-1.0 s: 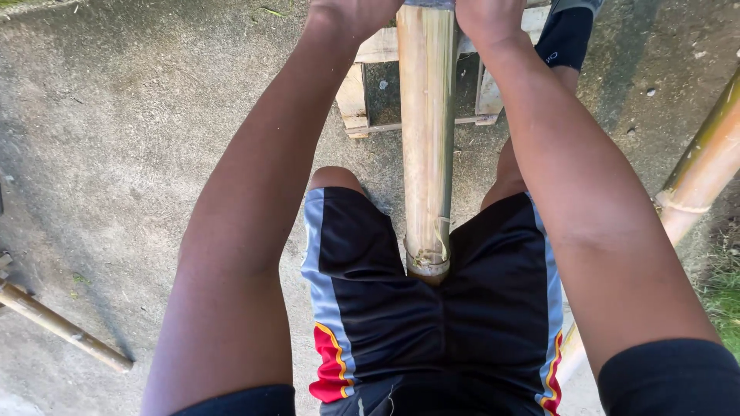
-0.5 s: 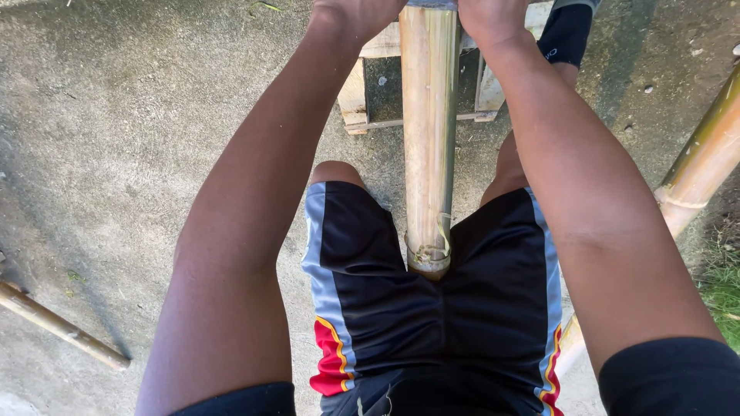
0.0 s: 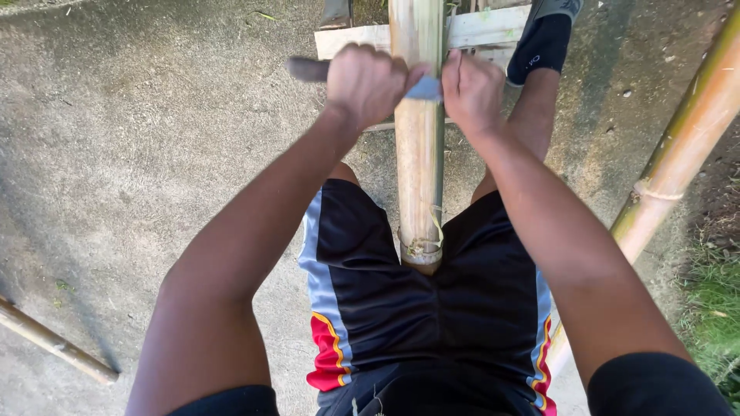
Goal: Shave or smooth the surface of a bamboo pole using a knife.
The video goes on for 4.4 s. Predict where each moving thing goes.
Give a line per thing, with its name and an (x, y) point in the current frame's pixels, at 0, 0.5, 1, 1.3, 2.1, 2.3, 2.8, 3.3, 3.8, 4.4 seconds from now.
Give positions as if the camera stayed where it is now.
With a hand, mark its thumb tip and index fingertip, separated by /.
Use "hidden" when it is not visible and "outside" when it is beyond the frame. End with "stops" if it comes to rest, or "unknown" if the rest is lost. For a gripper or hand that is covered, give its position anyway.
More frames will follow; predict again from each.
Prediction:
knife with dark handle: (416, 88) (411, 82) hidden hidden (420, 172) (415, 204) outside (404, 28) (403, 48) (408, 133)

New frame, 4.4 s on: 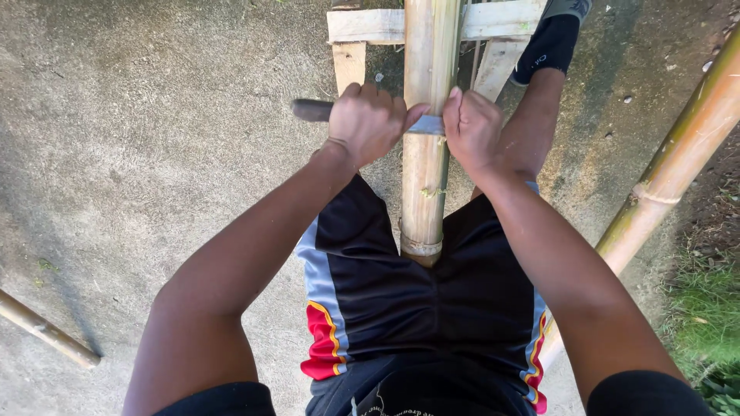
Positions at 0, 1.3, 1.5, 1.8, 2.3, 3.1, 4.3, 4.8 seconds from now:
knife with dark handle: (419, 124) (419, 125) (415, 167) (420, 96) (414, 181) (415, 137) (414, 158) (415, 162)
left hand: (423, 111)/(381, 124) (426, 110)/(380, 123) (419, 151)/(381, 157) (426, 83)/(380, 98) (415, 165)/(378, 176) (416, 125)/(379, 138) (416, 147)/(379, 157) (415, 162)/(381, 170)
right hand: (453, 90)/(460, 115) (458, 89)/(457, 115) (450, 134)/(447, 152) (462, 63)/(460, 93) (448, 146)/(446, 164) (450, 104)/(452, 127) (451, 126)/(450, 143) (450, 140)/(450, 158)

